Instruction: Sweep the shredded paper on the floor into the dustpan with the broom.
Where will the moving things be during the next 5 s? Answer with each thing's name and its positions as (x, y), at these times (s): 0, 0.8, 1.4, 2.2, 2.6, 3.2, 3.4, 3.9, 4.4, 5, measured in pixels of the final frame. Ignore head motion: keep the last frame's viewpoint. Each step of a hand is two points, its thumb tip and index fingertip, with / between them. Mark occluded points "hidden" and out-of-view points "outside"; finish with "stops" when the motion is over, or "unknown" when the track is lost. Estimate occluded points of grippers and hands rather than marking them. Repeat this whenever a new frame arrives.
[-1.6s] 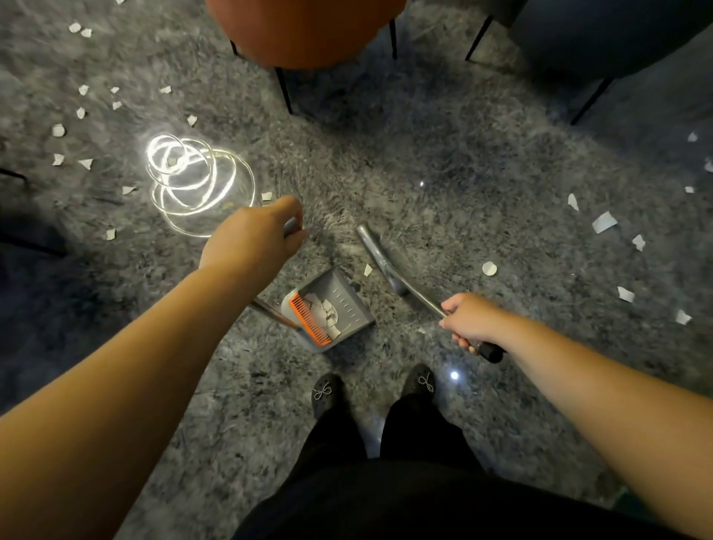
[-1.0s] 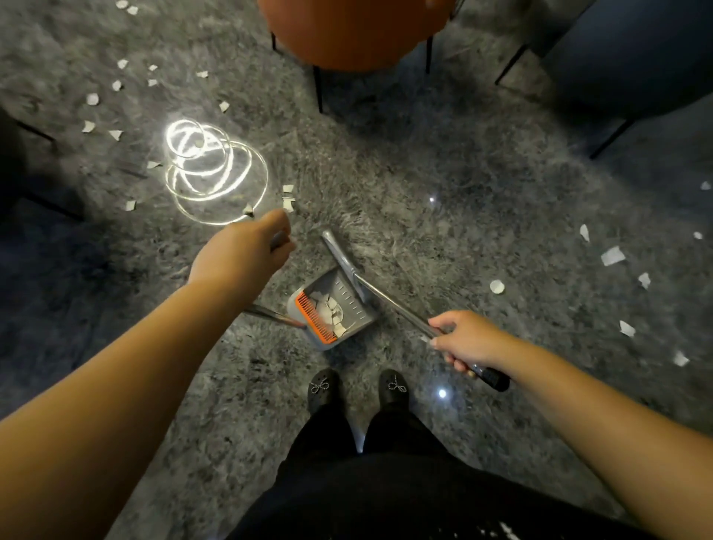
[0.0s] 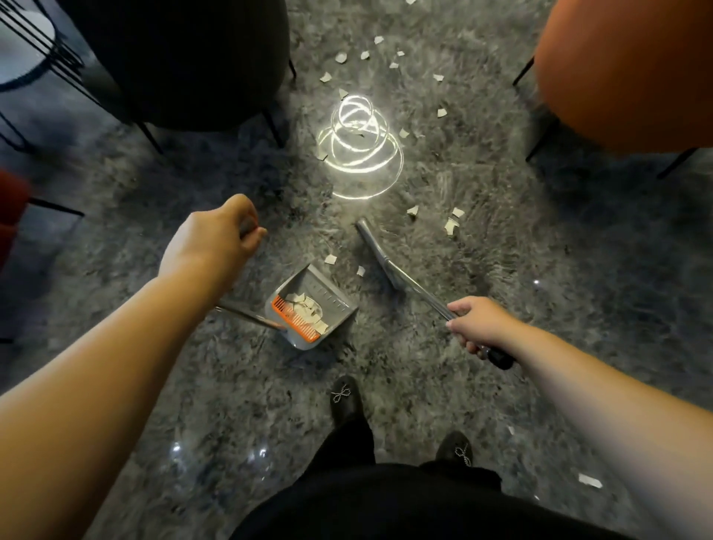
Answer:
gray dustpan with orange comb: (310, 307) (246, 284) (235, 284) (245, 274) (326, 193) (423, 114) (431, 105) (418, 97) (384, 95) (375, 46)
broom with metal handle: (401, 275) (303, 278) (319, 236) (305, 245) (382, 185) (505, 121) (521, 126) (450, 131) (420, 127) (426, 64)
pile of shredded paper: (306, 311) (243, 286) (232, 288) (244, 277) (323, 198) (420, 117) (428, 107) (416, 98) (385, 97) (374, 49)
left hand: (263, 225)/(248, 223) (218, 201)/(205, 201) (184, 201)/(170, 202) (201, 184)/(187, 183) (294, 119)/(280, 117) (418, 37)/(408, 30) (425, 27)/(416, 19) (418, 19)/(409, 13) (381, 36)/(369, 29) outside
right hand: (450, 326)/(448, 320) (367, 305)/(360, 293) (368, 263)/(370, 256) (368, 273)/(363, 265) (433, 228)/(430, 223) (542, 160)/(543, 159) (550, 155)/(552, 160) (492, 160)/(486, 162) (461, 153)/(457, 155) (458, 97)/(461, 98)

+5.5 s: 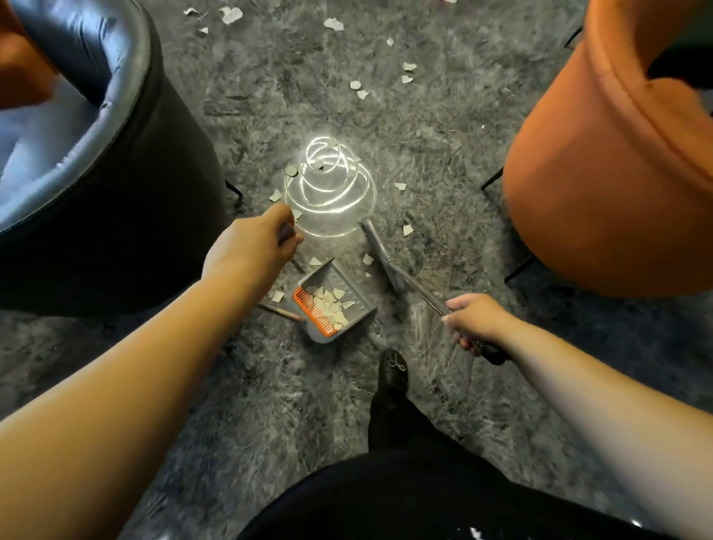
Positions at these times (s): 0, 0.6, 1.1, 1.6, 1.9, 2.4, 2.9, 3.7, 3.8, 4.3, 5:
gray dustpan with orange comb: (331, 302) (351, 248) (331, 258) (303, 273) (299, 278) (250, 286) (183, 314) (165, 312) (174, 297) (303, 189) (391, 124)
broom with metal handle: (402, 275) (396, 246) (372, 242) (358, 259) (340, 271) (321, 242) (284, 264) (253, 282) (264, 268) (365, 185) (447, 153)
pile of shredded paper: (330, 306) (351, 251) (331, 262) (305, 278) (299, 281) (251, 289) (182, 316) (167, 314) (174, 299) (302, 193) (391, 127)
left hand: (300, 232)/(286, 225) (318, 171)/(305, 168) (295, 185)/(283, 181) (288, 185)/(275, 184) (277, 193)/(264, 191) (185, 207)/(168, 208) (123, 237)/(108, 238) (119, 233)/(104, 229) (132, 217)/(117, 214) (274, 119)/(262, 111) (380, 56)/(368, 53)
right hand: (445, 322)/(448, 305) (448, 273)/(443, 273) (431, 272)/(422, 263) (409, 285)/(408, 282) (409, 299)/(402, 286) (375, 270)/(372, 263) (338, 279)/(336, 282) (318, 305)/(318, 295) (331, 297)/(333, 296) (413, 227)/(414, 218) (489, 179)/(489, 179)

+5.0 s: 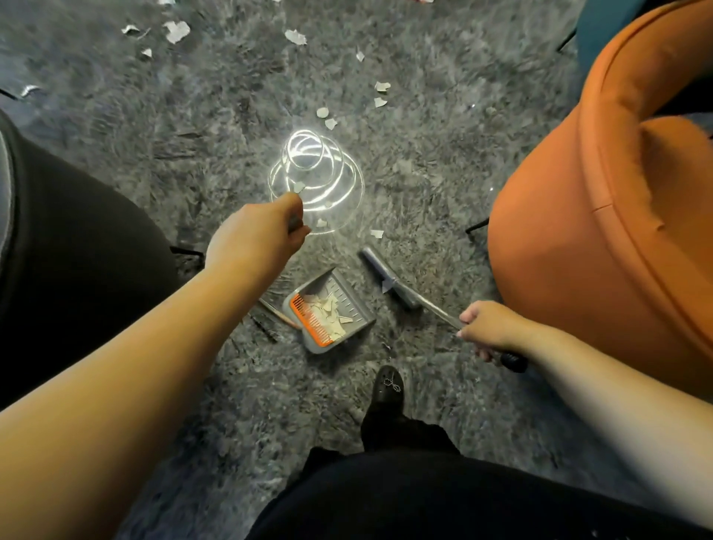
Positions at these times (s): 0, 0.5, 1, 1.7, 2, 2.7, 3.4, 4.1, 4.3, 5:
gray dustpan with orange comb: (328, 311) (333, 304) (333, 270) (306, 259) (279, 256) (177, 206) (203, 147) (201, 187) (191, 217) (177, 288)
broom with metal handle: (410, 294) (377, 291) (404, 224) (356, 262) (340, 248) (285, 161) (281, 153) (255, 164) (233, 165) (217, 221)
pile of shredded paper: (328, 315) (334, 308) (334, 275) (307, 259) (281, 257) (175, 210) (203, 149) (201, 189) (188, 221) (173, 293)
left hand: (307, 222)/(291, 219) (309, 208)/(291, 204) (295, 197)/(278, 193) (293, 179)/(278, 178) (254, 164)/(245, 160) (123, 142)/(107, 143) (168, 88)/(151, 90) (124, 152)/(108, 154) (86, 191)/(68, 196) (68, 261)/(54, 270)
right hand: (461, 336)/(461, 333) (448, 332)/(445, 317) (452, 263)/(456, 255) (422, 289)/(420, 283) (406, 285)/(406, 271) (335, 183)/(337, 175) (336, 140)/(340, 146) (315, 140)/(315, 144) (293, 147)/(289, 148) (270, 190)/(272, 194)

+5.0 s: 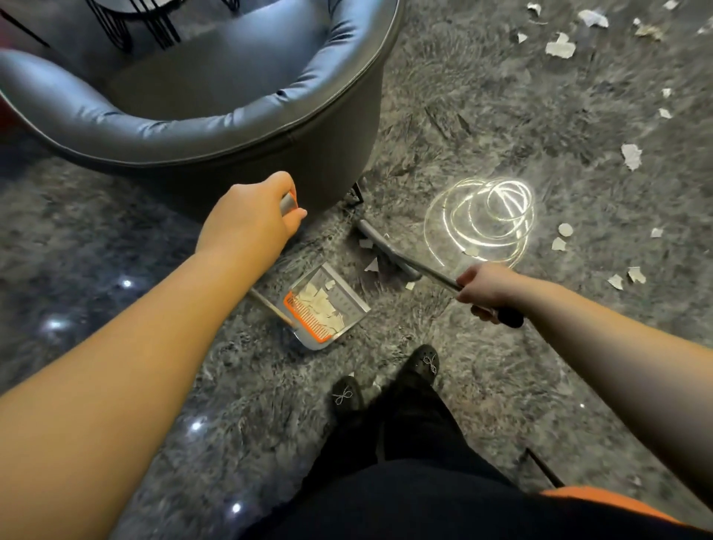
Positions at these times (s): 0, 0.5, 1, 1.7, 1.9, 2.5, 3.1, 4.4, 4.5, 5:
gray dustpan with orange comb: (325, 307) (314, 322) (305, 347) (270, 510) outside outside outside (592, 235) (593, 228) (579, 213)
broom with metal handle: (405, 261) (360, 311) (384, 307) (356, 387) (349, 409) (301, 482) (320, 465) (630, 236) (623, 237) (578, 237)
pile of shredded paper: (319, 307) (311, 322) (302, 347) (267, 511) outside outside outside (588, 236) (589, 230) (578, 213)
left hand: (301, 205)/(288, 202) (288, 217)/(275, 213) (253, 252)/(239, 249) (191, 440)/(170, 452) (193, 477)/(175, 488) (198, 510)/(175, 521) (208, 491)/(185, 502) (593, 155)/(586, 151) (590, 146)/(583, 142) (582, 124)/(572, 116)
right hand: (466, 300)/(461, 297) (433, 355)/(425, 337) (457, 362)/(451, 343) (438, 414)/(434, 406) (426, 441)/(424, 434) (385, 523)/(378, 511) (403, 530)/(395, 510) (674, 295)/(665, 297) (667, 292)/(656, 292) (647, 295)/(630, 283)

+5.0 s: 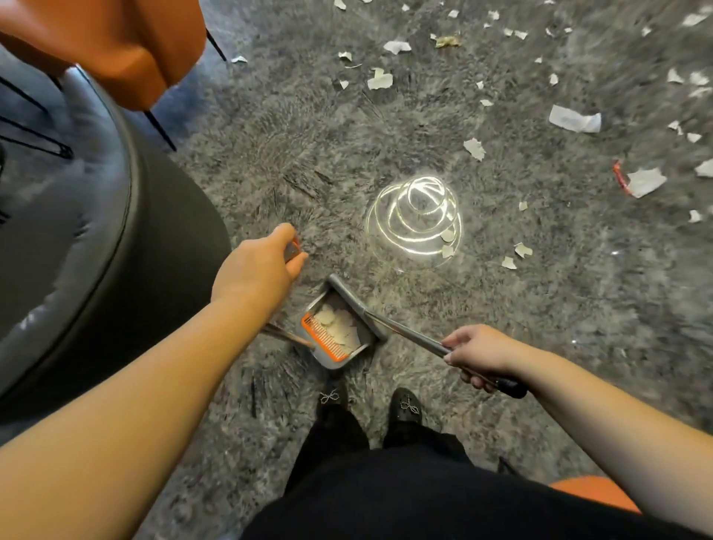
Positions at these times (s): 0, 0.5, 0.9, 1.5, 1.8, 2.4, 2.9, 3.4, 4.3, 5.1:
gray dustpan with orange comb: (338, 328) (375, 255) (447, 199) (483, 167) (498, 161) (575, 136) (567, 106) (561, 102) (557, 277) outside
broom with metal handle: (379, 318) (435, 266) (507, 215) (501, 200) (521, 190) (610, 190) (592, 195) (542, 167) (506, 339) outside
pile of shredded paper: (336, 328) (373, 256) (445, 200) (484, 166) (500, 160) (574, 135) (566, 105) (563, 103) (560, 283) outside
left hand: (303, 250)/(289, 249) (365, 195)/(356, 185) (463, 131)/(454, 123) (496, 92)/(488, 82) (515, 85)/(508, 74) (615, 76)/(613, 65) (631, 57)/(626, 47) (635, 61)/(633, 47) (647, 295)/(673, 295) outside
right hand: (448, 357)/(438, 343) (470, 333)/(470, 321) (537, 270)/(540, 264) (550, 240)/(543, 243) (568, 239)/(561, 233) (628, 240)/(631, 243) (584, 219)/(583, 232) (541, 211)/(544, 221) (432, 373)/(440, 377) outside

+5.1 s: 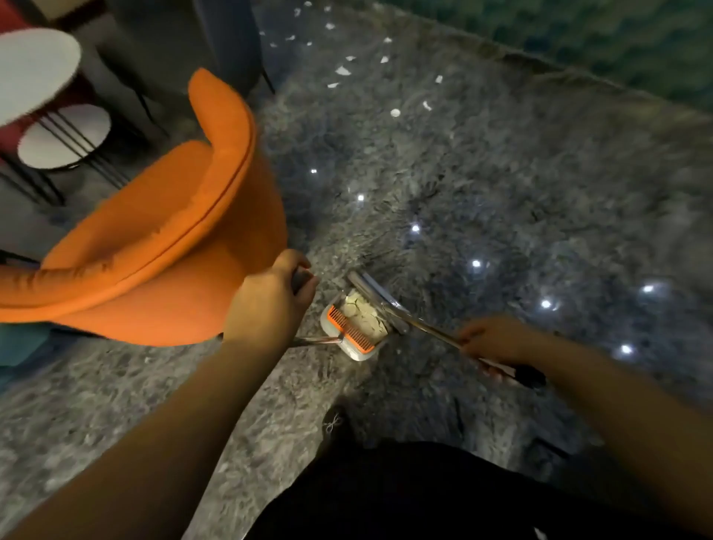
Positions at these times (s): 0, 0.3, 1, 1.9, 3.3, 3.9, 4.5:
gray dustpan with orange comb: (356, 324) (365, 226) (340, 75) outside outside outside outside
broom with metal handle: (401, 314) (404, 238) (374, 106) outside outside outside outside
pile of shredded paper: (362, 315) (370, 219) (343, 73) outside outside outside outside
left hand: (316, 281)/(303, 271) (338, 183)/(328, 172) (322, 39)/(315, 34) outside outside outside outside
right hand: (466, 354)/(456, 354) (455, 273)/(450, 273) (410, 120)/(412, 129) outside/(398, 6) outside outside outside

